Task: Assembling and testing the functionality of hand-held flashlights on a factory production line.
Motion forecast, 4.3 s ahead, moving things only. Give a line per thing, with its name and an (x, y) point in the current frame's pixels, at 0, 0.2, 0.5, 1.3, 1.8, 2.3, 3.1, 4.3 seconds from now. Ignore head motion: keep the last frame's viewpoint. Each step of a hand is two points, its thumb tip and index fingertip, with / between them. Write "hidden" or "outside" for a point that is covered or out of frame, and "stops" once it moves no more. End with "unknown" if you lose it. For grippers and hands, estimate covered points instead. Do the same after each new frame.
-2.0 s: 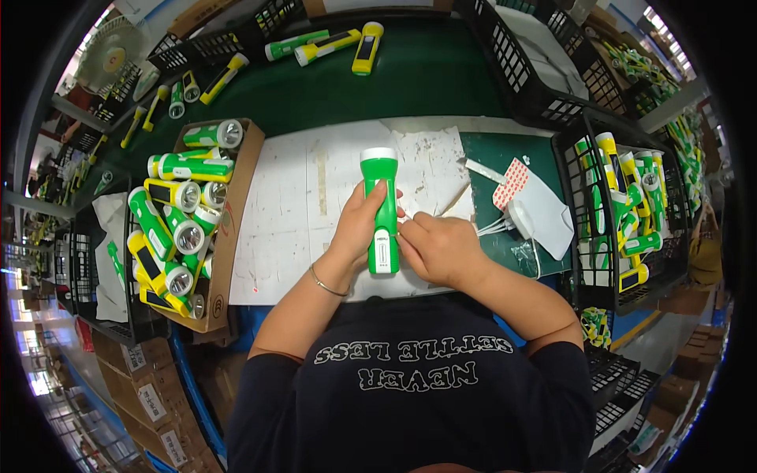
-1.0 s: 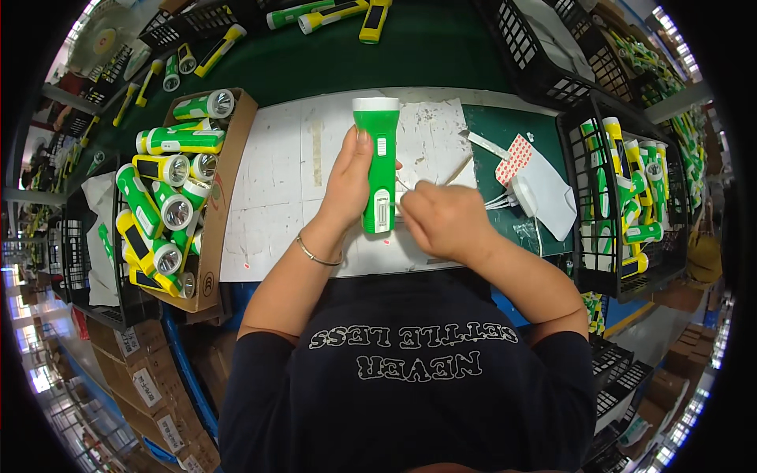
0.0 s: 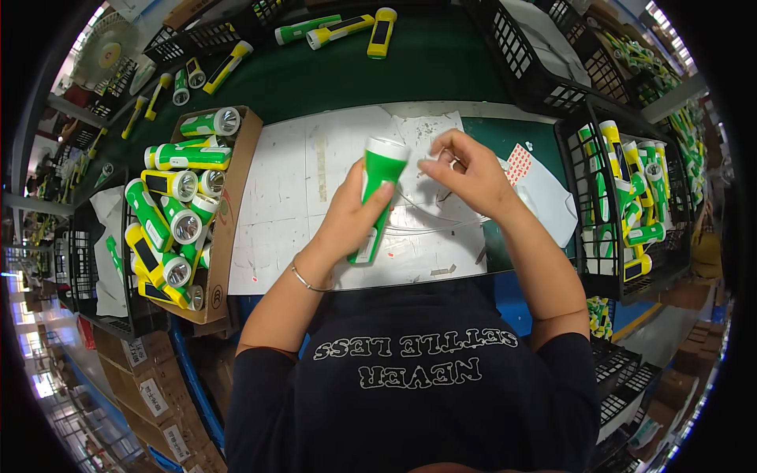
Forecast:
green and yellow flashlight: (377, 199) (395, 193) (388, 195) (357, 206) (361, 195) (375, 185) (397, 198) (398, 227)
white flashlight bezel ring: (388, 148) (424, 172) (440, 171) (380, 158) (371, 144) (391, 145) (422, 156) hidden
thin metal pick tool: (447, 158) (442, 160) (435, 163) (418, 170) (416, 183) (420, 176) (427, 152) hidden
white charging cable: (444, 220) (453, 220) (453, 216) (422, 220) (411, 219) (420, 223) (461, 222) (461, 222)
left hand: (387, 186)/(381, 163) (380, 221)/(388, 176) (338, 232)/(340, 199) (370, 228)/(361, 198) (376, 205)/(360, 185) (382, 204)/(361, 167) (398, 224)/(384, 180) (420, 237)/(417, 219)
right hand: (422, 173)/(434, 161) (425, 208)/(412, 158) (441, 208)/(425, 151) (396, 194)/(394, 158) (391, 194)/(394, 188) (397, 192)/(402, 193) (403, 162)/(418, 156) (409, 175)/(412, 177)

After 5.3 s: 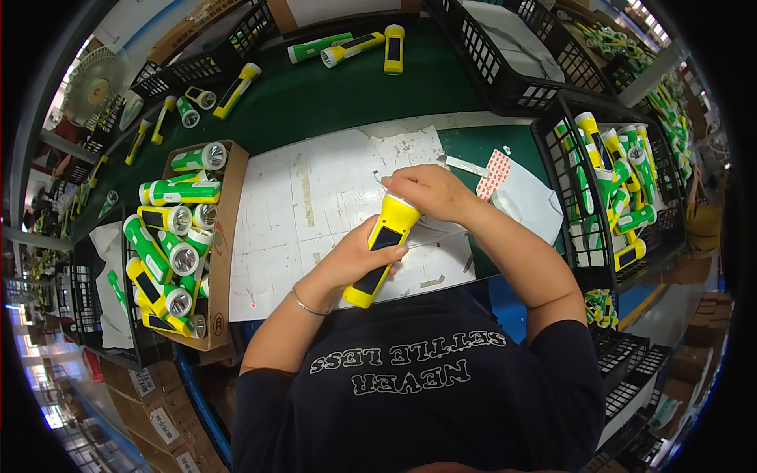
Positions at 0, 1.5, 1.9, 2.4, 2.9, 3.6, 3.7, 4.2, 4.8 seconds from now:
green and yellow flashlight: (383, 246) (384, 239) (384, 246) (374, 267) (380, 256) (371, 242) (383, 247) (389, 259) (383, 254)
white flashlight bezel ring: (403, 199) (388, 218) (393, 195) (391, 200) (387, 192) (382, 183) (391, 193) (401, 216) (398, 209)
left hand: (405, 251)/(400, 234) (407, 262)/(397, 228) (409, 248)/(397, 236) (360, 233)/(403, 260) (403, 239)/(401, 243) (357, 215)/(391, 223) (398, 244)/(399, 227) (400, 287)/(408, 259) (407, 245)/(410, 231)
right hand: (386, 184)/(394, 199) (394, 184)/(373, 194) (383, 185)/(393, 192) (378, 205)/(381, 207) (382, 192)/(391, 201) (411, 167)/(400, 172) (388, 193)/(392, 190) (393, 241)/(380, 201) (375, 188)/(397, 202)

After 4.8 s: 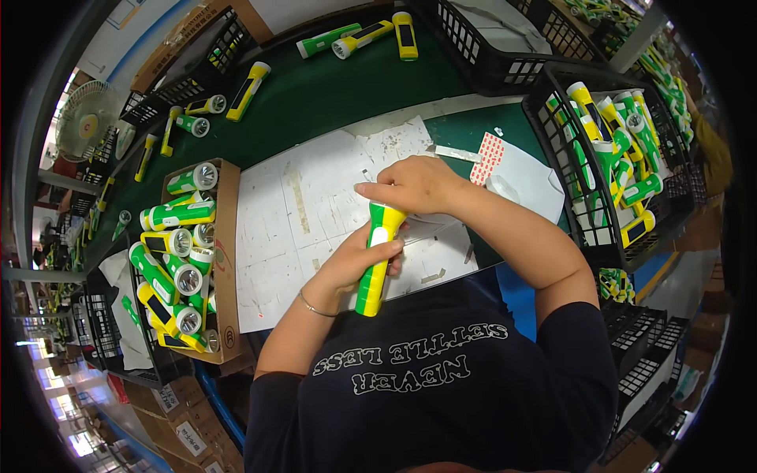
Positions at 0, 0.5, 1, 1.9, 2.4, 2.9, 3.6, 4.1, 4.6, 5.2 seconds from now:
green and yellow flashlight: (378, 254) (368, 261) (375, 267) (373, 236) (351, 243) (339, 243) (341, 238) (347, 240) (329, 238) (315, 233)
white flashlight bezel ring: (386, 209) (386, 203) (378, 204) (373, 226) (410, 182) (415, 177) (415, 177) (415, 177) (438, 173) (353, 181)
silver flashlight reflector: hidden hidden hidden (378, 223) (349, 241) (338, 241) (340, 238) (348, 239) (330, 237) (315, 232)
thin metal pick tool: hidden hidden hidden hidden hidden hidden (380, 210) (373, 217) (383, 199) (394, 178)
left hand: (401, 244)/(405, 228) (374, 244)/(403, 242) (388, 270)/(405, 248) (394, 258)/(369, 202) (347, 260)/(348, 211) (337, 256)/(342, 213) (335, 253)/(339, 208) (348, 258)/(345, 212) (326, 250)/(332, 211) (330, 248)/(318, 209)
right hand: (361, 190)/(388, 200) (360, 200)/(379, 206) (363, 218)/(389, 210) (379, 259)/(358, 202) (403, 195)/(409, 162) (412, 184)/(421, 178) (375, 223)/(373, 212) (350, 251)/(391, 240) (440, 187)/(450, 170) (372, 203)/(385, 188)

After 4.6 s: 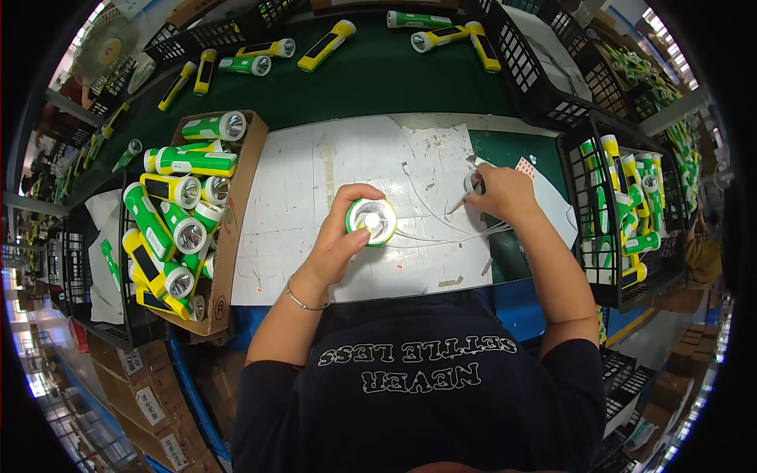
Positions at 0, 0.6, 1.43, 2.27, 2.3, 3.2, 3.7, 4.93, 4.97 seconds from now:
green and yellow flashlight: (370, 222) (359, 214) (365, 209) (363, 206) (361, 206) (369, 178) (374, 172) (402, 238) (401, 236)
white flashlight bezel ring: (475, 183) (422, 171) (398, 167) (359, 198) (356, 198) (367, 168) (376, 159) (375, 182) (377, 180)
silver flashlight reflector: (371, 221) (359, 212) (364, 206) (365, 199) (363, 199) (379, 162) (384, 154) hidden hidden
thin metal pick tool: (435, 195) (449, 178) (436, 176) hidden hidden hidden hidden hidden hidden
left hand: (367, 234)/(376, 195) (373, 232)/(367, 189) (378, 225)/(367, 183) (361, 232)/(357, 194) (360, 234)/(356, 194) (382, 193)/(372, 169) (389, 191)/(379, 167) (352, 171)/(383, 144) (354, 173)/(385, 145)
right hand: (471, 198)/(482, 183) (422, 197)/(436, 186) (407, 189)/(408, 178) (397, 232)/(380, 199) (399, 231)/(380, 196) (380, 190)/(378, 143) (384, 183)/(415, 145) (414, 277)/(384, 269) (403, 277)/(383, 270)

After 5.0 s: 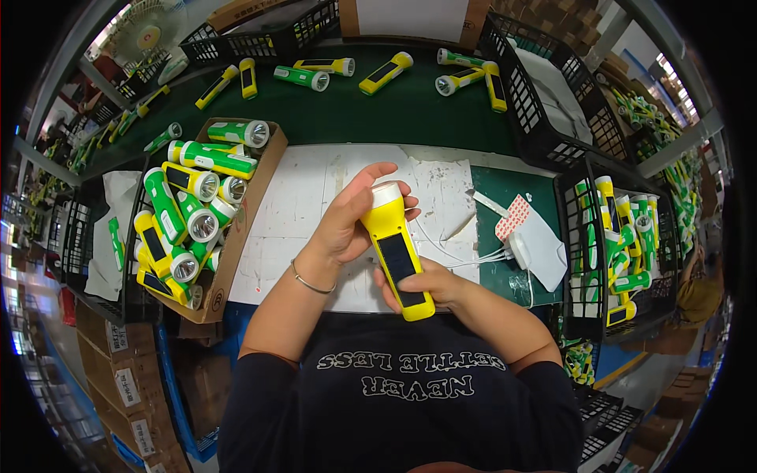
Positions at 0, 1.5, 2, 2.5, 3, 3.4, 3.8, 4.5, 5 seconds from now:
green and yellow flashlight: (397, 251) (396, 250) (396, 242) (389, 242) (396, 250) (384, 249) (388, 256) (376, 216) (400, 223)
white flashlight bezel ring: (382, 194) (379, 203) (376, 199) (369, 199) (375, 199) (360, 203) (357, 207) (376, 214) (403, 221)
silver flashlight reflector: hidden (378, 201) (375, 197) (368, 197) hidden hidden hidden (376, 212) (403, 221)
clear round lens: hidden hidden hidden hidden hidden hidden hidden (438, 224) (404, 222)
left hand: (364, 188)/(393, 169) (395, 220)/(404, 186) (365, 223)/(389, 169) (367, 215)/(383, 170) (356, 206)/(384, 171) (346, 208)/(373, 172) (334, 213)/(374, 175) (404, 233)/(373, 171) (411, 251)/(396, 172)
right hand: (395, 289)/(378, 282) (387, 288)/(390, 271) (392, 288)/(393, 277) (389, 291)/(391, 281) (390, 287)/(389, 284) (383, 294)/(376, 268) (393, 297)/(390, 295) (422, 234)/(426, 206) (395, 250)/(397, 200)

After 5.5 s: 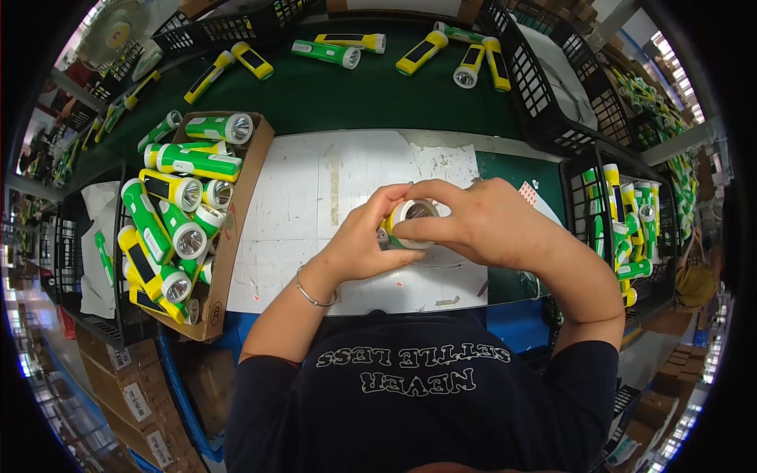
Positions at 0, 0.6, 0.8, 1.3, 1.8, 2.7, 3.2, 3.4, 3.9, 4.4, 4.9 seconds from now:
green and yellow flashlight: (405, 226) (384, 211) (379, 214) (384, 219) (387, 222) (377, 231) (362, 226) (361, 220) (365, 224) (368, 224) (362, 220)
white flashlight bezel ring: (418, 222) (464, 194) (463, 192) stops
silver flashlight reflector: (418, 216) (386, 209) (379, 212) (389, 218) (409, 203) (379, 229) (366, 225) (364, 218) (366, 222) (370, 222) (362, 217)
clear round lens: (422, 216) (437, 206) hidden hidden hidden hidden (446, 217) (441, 219) (421, 251) stops
thin metal pick tool: hidden hidden hidden hidden (435, 209) (421, 209) (433, 194) (437, 188) (447, 177) (407, 214) hidden
left hand: (419, 259)/(411, 190) (393, 239)/(393, 188) (388, 239)/(387, 189) (396, 248)/(393, 191) (411, 253)/(393, 194) (375, 247)/(390, 204) (367, 247)/(373, 199) (371, 243)/(368, 195) (372, 245)/(365, 197) (380, 243)/(368, 196) (371, 239)/(367, 191)
right hand: (442, 237)/(412, 236) (473, 207)/(454, 182) (438, 219)/(423, 180) (414, 242)/(405, 226) (415, 226)/(425, 212) (404, 243)/(385, 187) (449, 233)/(443, 206) (448, 236)/(440, 210) (440, 194)/(435, 187) (391, 225)/(403, 229) (430, 254)/(424, 240)

